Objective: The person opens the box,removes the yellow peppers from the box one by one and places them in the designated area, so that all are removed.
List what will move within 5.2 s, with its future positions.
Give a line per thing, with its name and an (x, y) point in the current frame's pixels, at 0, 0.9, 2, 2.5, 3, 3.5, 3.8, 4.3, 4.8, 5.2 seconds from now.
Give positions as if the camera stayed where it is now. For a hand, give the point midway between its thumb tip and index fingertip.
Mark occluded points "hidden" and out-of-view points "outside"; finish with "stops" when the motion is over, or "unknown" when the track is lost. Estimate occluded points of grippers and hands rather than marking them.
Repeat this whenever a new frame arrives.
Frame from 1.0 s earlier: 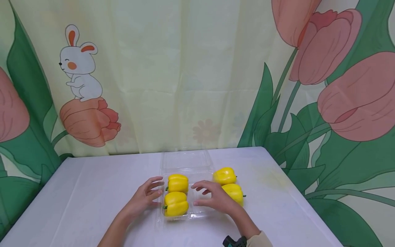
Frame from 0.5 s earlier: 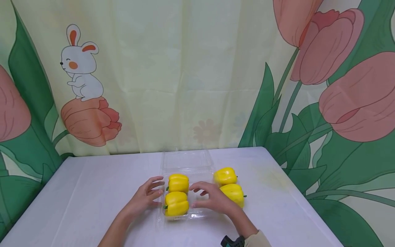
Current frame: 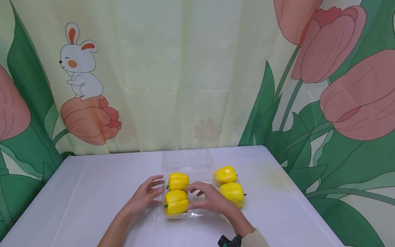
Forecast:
right hand: (187, 199) (182, 201) (181, 202) (181, 203) (182, 203) (182, 202) (181, 202) stops

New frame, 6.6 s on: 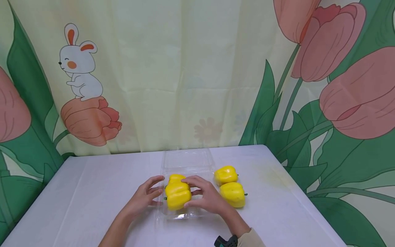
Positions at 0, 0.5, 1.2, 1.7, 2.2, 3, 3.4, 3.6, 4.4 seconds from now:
yellow bell pepper: (178, 196) (181, 194) (186, 192) (192, 190) (197, 188) (204, 185) (206, 182) (207, 181) (212, 178)
right hand: (183, 193) (186, 191) (192, 190) (198, 190) (203, 188) (210, 184) (212, 182) (213, 181) (218, 178)

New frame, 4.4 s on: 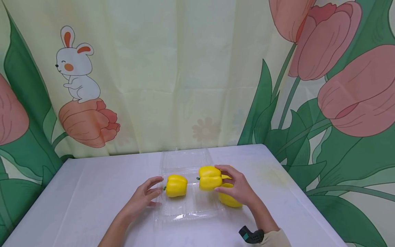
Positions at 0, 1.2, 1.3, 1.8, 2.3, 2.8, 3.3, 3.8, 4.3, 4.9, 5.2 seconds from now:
yellow bell pepper: (210, 178) (217, 174) (218, 173) (222, 171) (225, 169) (229, 167) (234, 166) (236, 165) (238, 165) stops
right hand: (216, 178) (223, 173) (224, 172) (228, 170) (231, 169) (235, 167) (240, 165) (243, 165) (244, 165) (247, 164) (247, 165)

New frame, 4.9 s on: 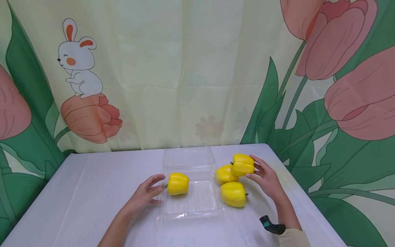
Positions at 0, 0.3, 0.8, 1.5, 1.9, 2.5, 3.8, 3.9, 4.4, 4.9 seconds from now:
yellow bell pepper: (243, 165) (243, 165) (245, 165) (248, 166) (248, 166) (250, 167) (250, 172) stops
right hand: (250, 165) (251, 165) (252, 165) (254, 165) (255, 166) (258, 167) (257, 171) stops

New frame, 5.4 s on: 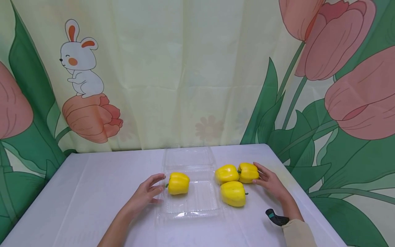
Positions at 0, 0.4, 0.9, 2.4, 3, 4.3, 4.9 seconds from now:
right hand: (255, 172) (257, 172) (260, 169) (251, 168) (247, 168) (232, 170) (226, 171)

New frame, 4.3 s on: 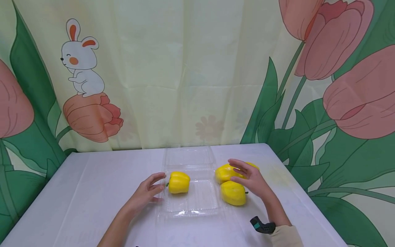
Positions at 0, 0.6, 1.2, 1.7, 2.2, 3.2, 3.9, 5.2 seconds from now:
right hand: (232, 169) (226, 170) (220, 171) (215, 172) (209, 174) (199, 179) (194, 181) (186, 182)

